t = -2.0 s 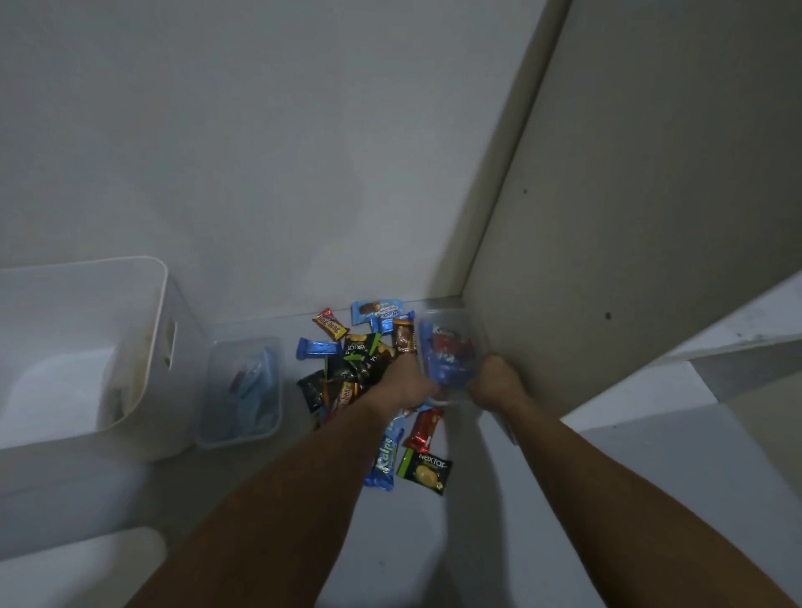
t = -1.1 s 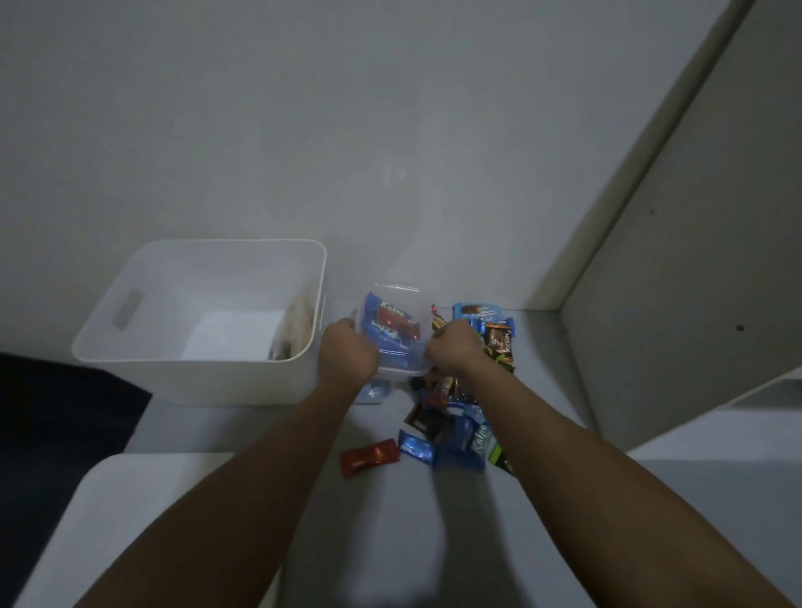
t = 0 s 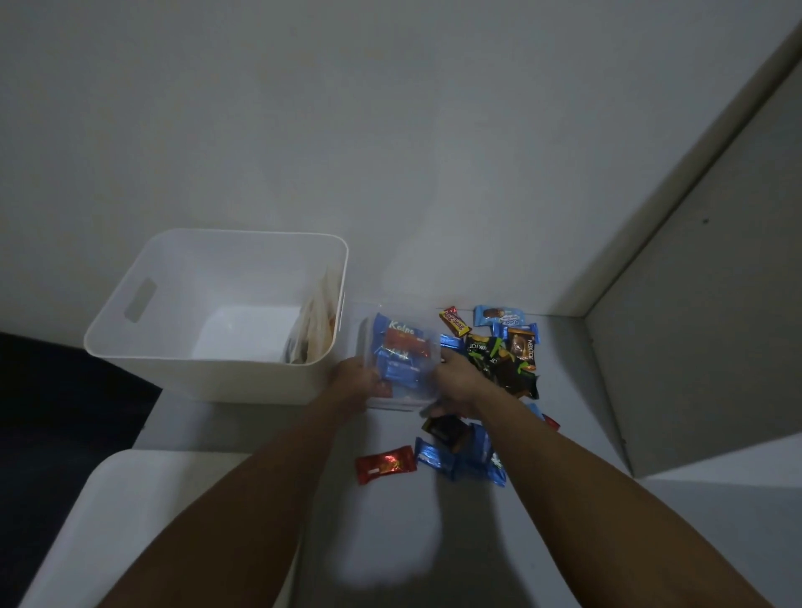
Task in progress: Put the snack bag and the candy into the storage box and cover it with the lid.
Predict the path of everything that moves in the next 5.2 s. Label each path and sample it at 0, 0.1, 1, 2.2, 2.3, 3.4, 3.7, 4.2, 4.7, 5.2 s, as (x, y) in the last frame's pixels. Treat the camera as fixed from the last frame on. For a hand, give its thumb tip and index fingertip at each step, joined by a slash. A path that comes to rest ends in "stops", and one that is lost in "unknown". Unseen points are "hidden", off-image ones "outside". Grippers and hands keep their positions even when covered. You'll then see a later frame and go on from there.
clear tub with blue and red snack packs: (401, 351) (404, 351) (381, 246) (227, 317) (226, 323) (208, 319) stops
clear tub with pale blue packets: (401, 401) (402, 402) (375, 315) (218, 360) (220, 362) hidden hidden (248, 326) stops
bunch of light blue, red and black candies: (541, 417) (541, 417) (541, 417) (541, 417) (541, 417) (541, 417) (541, 417) (541, 417) (526, 448) (512, 440)
left hand: (386, 369)/(386, 371) (384, 368)/(387, 370) (348, 252)/(340, 267) (180, 318)/(189, 324) (172, 307)/(179, 308) (212, 265)/(199, 237) (323, 270)/(319, 231) (449, 384)/(434, 333) (477, 472)/(415, 408) (468, 471)/(463, 425)
right hand: (412, 371)/(414, 365) (423, 375)/(420, 365) (423, 267)/(417, 259) unknown

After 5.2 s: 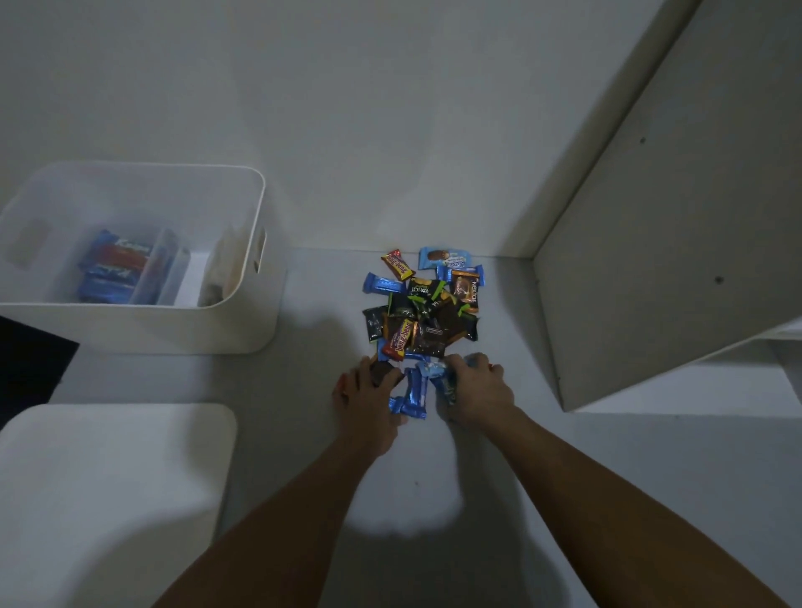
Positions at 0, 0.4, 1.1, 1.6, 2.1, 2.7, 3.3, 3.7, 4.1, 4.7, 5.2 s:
bunch of blue, red and brown candies: (387, 391) (386, 392) (404, 395) (401, 404) (399, 423) (370, 363) (195, 218) (169, 243) (178, 261) stops
bunch of light blue, red and black candies: (450, 381) (447, 385) (447, 395) (446, 396) (443, 402) (431, 348) (272, 181) (180, 188) (195, 278) stops
left hand: (402, 412)/(398, 369) (390, 402)/(392, 384) (418, 415)/(411, 377) (424, 451)/(411, 373) (417, 445)/(400, 406) (383, 383)/(367, 350) (202, 241)/(173, 203) (162, 250)/(140, 230) (132, 219)/(145, 232) (223, 193)/(220, 199) (409, 308)/(392, 267)
right hand: (446, 405)/(450, 359) (453, 391)/(455, 364) (439, 411)/(445, 368) (438, 430)/(442, 372) (440, 416)/(441, 377) (424, 373)/(428, 341) (252, 211)/(253, 175) (157, 211)/(154, 185) (154, 222)/(171, 192) (313, 193)/(313, 182) (464, 296)/(474, 279)

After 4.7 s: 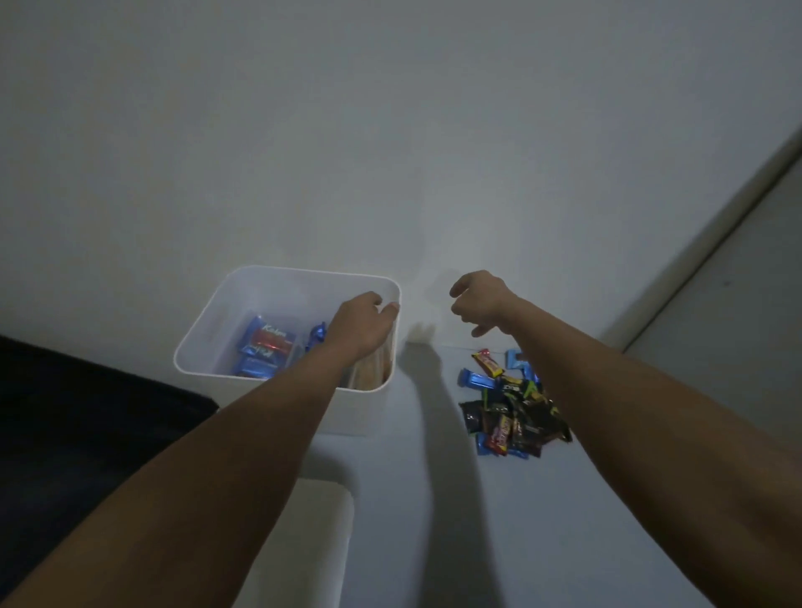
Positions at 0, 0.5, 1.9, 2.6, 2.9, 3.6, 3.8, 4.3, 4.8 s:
bunch of red, black and blue candies: (494, 429) (494, 429) (499, 422) (447, 351) (360, 318) (317, 369) stops
bunch of dark brown and black candies: (539, 421) (539, 421) (551, 412) (497, 326) (415, 303) (335, 362) stops
bunch of light blue and copper candies: (519, 364) (519, 364) (519, 364) (519, 364) (519, 364) (519, 364) (519, 364) (519, 364) (536, 376)
left hand: (394, 302)/(380, 304) (526, 406)/(504, 367) (501, 436)/(493, 427) (453, 378)/(452, 346) (360, 350)/(356, 317) (300, 347)/(293, 314) (345, 327)/(338, 303) (498, 378)/(487, 342) (521, 434)/(496, 363)
right hand: (460, 306)/(453, 296) (574, 398)/(577, 383) (551, 427)/(549, 412) (508, 357)/(504, 334) (414, 328)/(414, 304) (365, 304)/(361, 297) (412, 302)/(406, 294) (551, 364)/(557, 353) (553, 421)/(547, 361)

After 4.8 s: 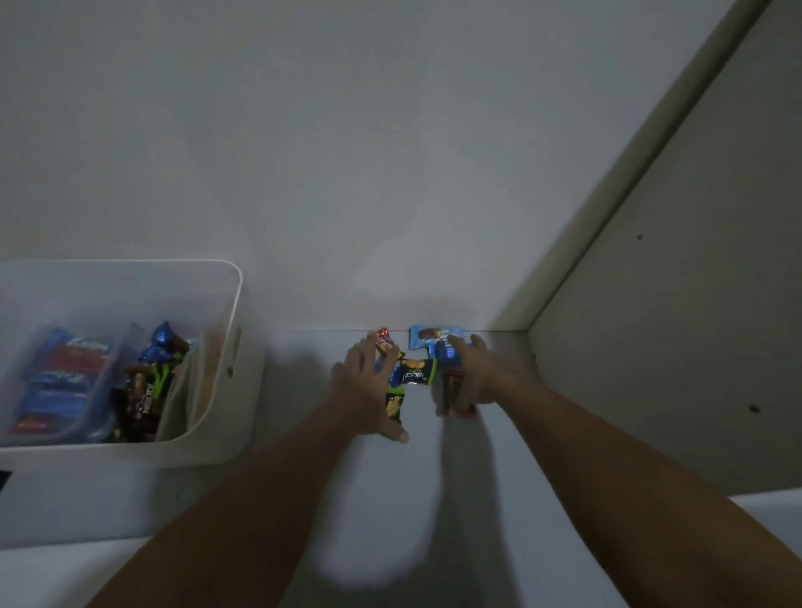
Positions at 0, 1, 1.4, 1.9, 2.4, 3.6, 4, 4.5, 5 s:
bunch of green-black, yellow and blue candies: (396, 371) (410, 384) (393, 362) (269, 299) (160, 318) hidden hidden hidden hidden
bunch of light blue and copper candies: (445, 352) (426, 365) (426, 346) (315, 288) (157, 297) (131, 383) (131, 383) (131, 383) hidden
white plastic lid: (56, 577) (56, 577) (56, 577) (56, 577) (56, 577) (56, 577) outside outside outside
left hand: (414, 437)/(390, 348) (414, 391)/(403, 379) (391, 379)/(380, 370) (243, 323)/(229, 308) (97, 345)/(89, 333) outside outside outside outside
right hand: (453, 415)/(451, 339) (430, 385)/(419, 353) (433, 365)/(426, 338) (303, 311)/(300, 272) (119, 316)/(138, 282) (57, 577)/(93, 571) outside outside (4, 527)/(22, 509)

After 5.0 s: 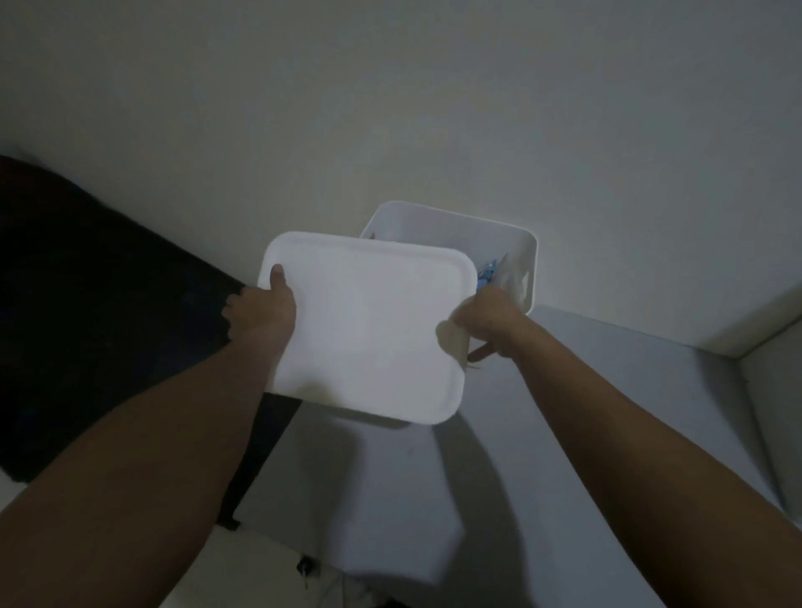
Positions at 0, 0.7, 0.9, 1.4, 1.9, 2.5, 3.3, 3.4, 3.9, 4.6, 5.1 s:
white plastic lid: (363, 325) (445, 263) (445, 268) (439, 277) (438, 277) (436, 278) (438, 279) (438, 279) (439, 285) (436, 300) (436, 293)
left hand: (276, 266)/(244, 294) (383, 190)/(370, 224) (387, 189)/(379, 222) (364, 236)/(369, 230) (414, 244)/(395, 227) (433, 251)/(406, 229) (397, 238)/(381, 241) (404, 248)/(383, 228) (412, 233)/(384, 235) (433, 241)/(410, 206) (440, 263)/(431, 222)
right hand: (458, 320)/(455, 318) (541, 251)/(541, 251) (539, 263)/(539, 262) (533, 269)/(531, 268) (496, 266)/(509, 255) (478, 268)/(501, 254) (476, 267)/(500, 249) (475, 268)/(500, 251) (487, 260)/(526, 247) (483, 247)/(513, 229) (471, 268)/(503, 244)

